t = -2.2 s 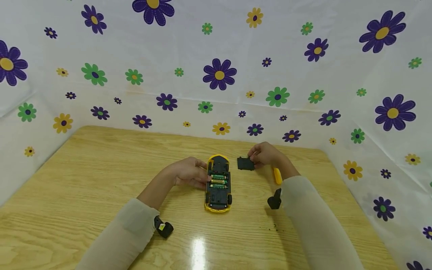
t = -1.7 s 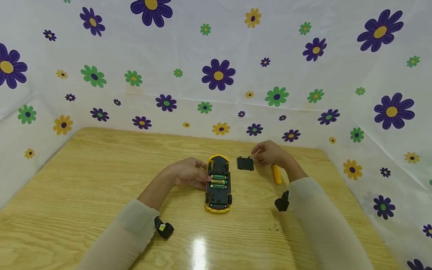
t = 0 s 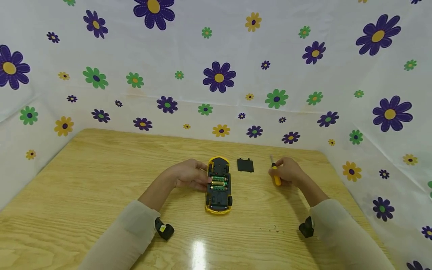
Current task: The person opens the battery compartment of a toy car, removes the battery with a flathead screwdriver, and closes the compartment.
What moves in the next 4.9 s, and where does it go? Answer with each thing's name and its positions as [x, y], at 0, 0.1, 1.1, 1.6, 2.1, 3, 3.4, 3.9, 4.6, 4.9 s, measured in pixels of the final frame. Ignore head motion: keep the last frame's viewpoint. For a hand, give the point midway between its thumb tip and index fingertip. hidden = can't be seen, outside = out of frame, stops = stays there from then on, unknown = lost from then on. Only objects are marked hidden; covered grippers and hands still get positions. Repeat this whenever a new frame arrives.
yellow-handled flathead screwdriver: [275, 173] [276, 172] [268, 162] [264, 161] [257, 164] [248, 174] [245, 173] [238, 170] [242, 171] [246, 174]
right hand: [272, 169] [272, 169] [266, 160] [258, 160] [253, 165] [245, 174] [244, 174] [239, 170] [240, 172] [241, 174]

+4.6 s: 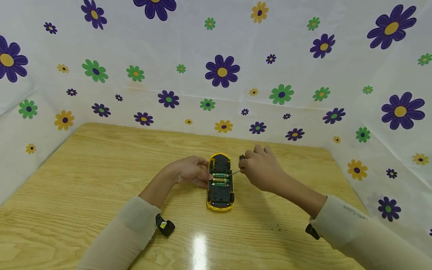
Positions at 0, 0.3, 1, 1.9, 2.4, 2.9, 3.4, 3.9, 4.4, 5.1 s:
yellow-handled flathead screwdriver: [244, 169] [249, 172] [251, 174] [249, 173] [241, 170] [240, 170] [247, 172] [250, 174] [251, 179] [254, 179]
right hand: [243, 169] [244, 171] [245, 174] [246, 173] [241, 171] [240, 170] [245, 173] [246, 176] [248, 178] [251, 179]

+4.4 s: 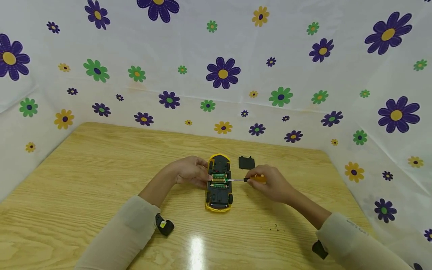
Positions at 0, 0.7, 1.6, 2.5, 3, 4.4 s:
yellow-handled flathead screwdriver: [250, 179] [253, 179] [247, 179] [238, 176] [244, 177] [249, 180]

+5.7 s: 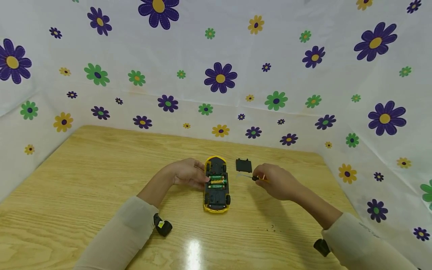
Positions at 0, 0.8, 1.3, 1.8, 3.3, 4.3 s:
yellow-handled flathead screwdriver: [258, 178] [261, 176] [261, 175] [261, 173] [265, 170] [265, 170]
right hand: [254, 178] [257, 169] [258, 170] [259, 169] [249, 166] [227, 180]

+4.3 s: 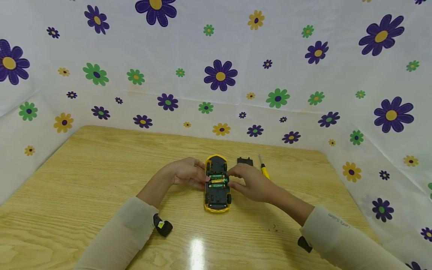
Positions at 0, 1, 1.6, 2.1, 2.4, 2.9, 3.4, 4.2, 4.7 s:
gold and green AA battery: [219, 181] [222, 179] [230, 173] [242, 169] [244, 169] [244, 171] [244, 171] [245, 172] hidden
right hand: [228, 179] [227, 180] [235, 174] [246, 169] [247, 169] [247, 171] [247, 173] [248, 173] [240, 168]

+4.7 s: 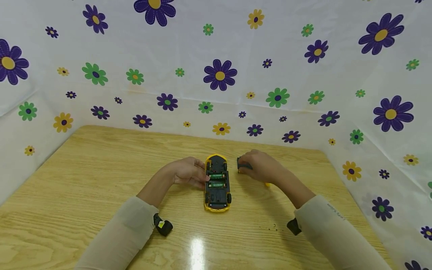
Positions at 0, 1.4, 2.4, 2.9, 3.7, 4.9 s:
green AA battery: [217, 176] [217, 176] [218, 173] [229, 171] [247, 173] [246, 177]
right hand: [240, 168] [218, 176] [221, 173] [231, 171] [248, 173] [246, 177]

